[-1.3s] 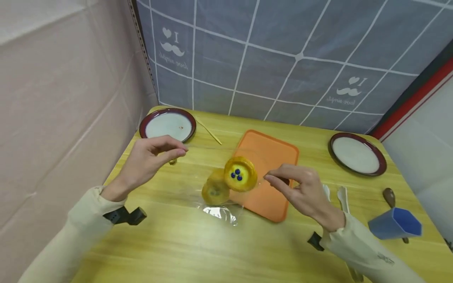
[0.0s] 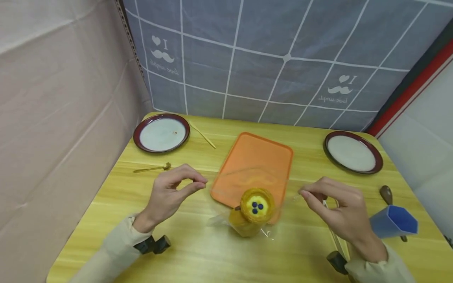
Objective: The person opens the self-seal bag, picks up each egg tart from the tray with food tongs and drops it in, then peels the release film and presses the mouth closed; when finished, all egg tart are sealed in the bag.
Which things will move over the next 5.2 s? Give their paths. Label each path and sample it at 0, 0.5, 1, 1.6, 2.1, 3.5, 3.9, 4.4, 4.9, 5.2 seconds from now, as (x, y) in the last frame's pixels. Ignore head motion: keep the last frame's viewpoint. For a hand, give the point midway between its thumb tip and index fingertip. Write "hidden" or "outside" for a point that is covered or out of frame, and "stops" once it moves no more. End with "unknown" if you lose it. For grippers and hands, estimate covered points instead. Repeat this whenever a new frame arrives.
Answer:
clear self-seal bag of egg tarts: (249, 206) (248, 203) (239, 214) (239, 216) (238, 217) (244, 201) stops
thin release film strip: (251, 168) (255, 166) (265, 165) hidden hidden (310, 160) (333, 166) (331, 168) hidden hidden
left hand: (204, 186) (210, 184) (214, 185) (216, 187) (215, 188) (201, 181) stops
right hand: (301, 195) (301, 190) (218, 185) (214, 184) (214, 184) (340, 154) (383, 159) (369, 160) (285, 179) (286, 172)

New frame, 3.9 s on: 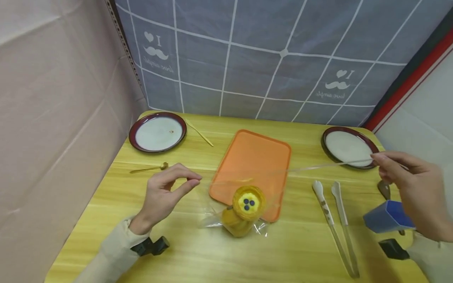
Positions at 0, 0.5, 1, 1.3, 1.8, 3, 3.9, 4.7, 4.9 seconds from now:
clear self-seal bag of egg tarts: (243, 203) (242, 201) (242, 201) (242, 201) (242, 201) hidden (230, 203) stops
thin release film strip: (331, 164) (329, 166) hidden hidden hidden (363, 166) hidden hidden hidden
right hand: (381, 157) (367, 158) (283, 179) (284, 173) (293, 172) (365, 154) (264, 164) (234, 159) (250, 161)

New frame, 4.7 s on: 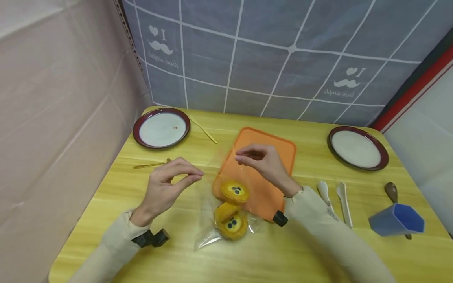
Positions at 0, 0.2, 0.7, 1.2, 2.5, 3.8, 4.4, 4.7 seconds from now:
clear self-seal bag of egg tarts: (231, 201) (234, 202) (249, 199) (252, 201) (252, 199) (250, 209) stops
left hand: (199, 179) (194, 176) (196, 169) (201, 172) (204, 171) (209, 181) (204, 178) (203, 177)
right hand: (238, 158) (254, 161) (298, 182) (299, 184) (300, 183) (245, 192) (295, 199) (297, 197)

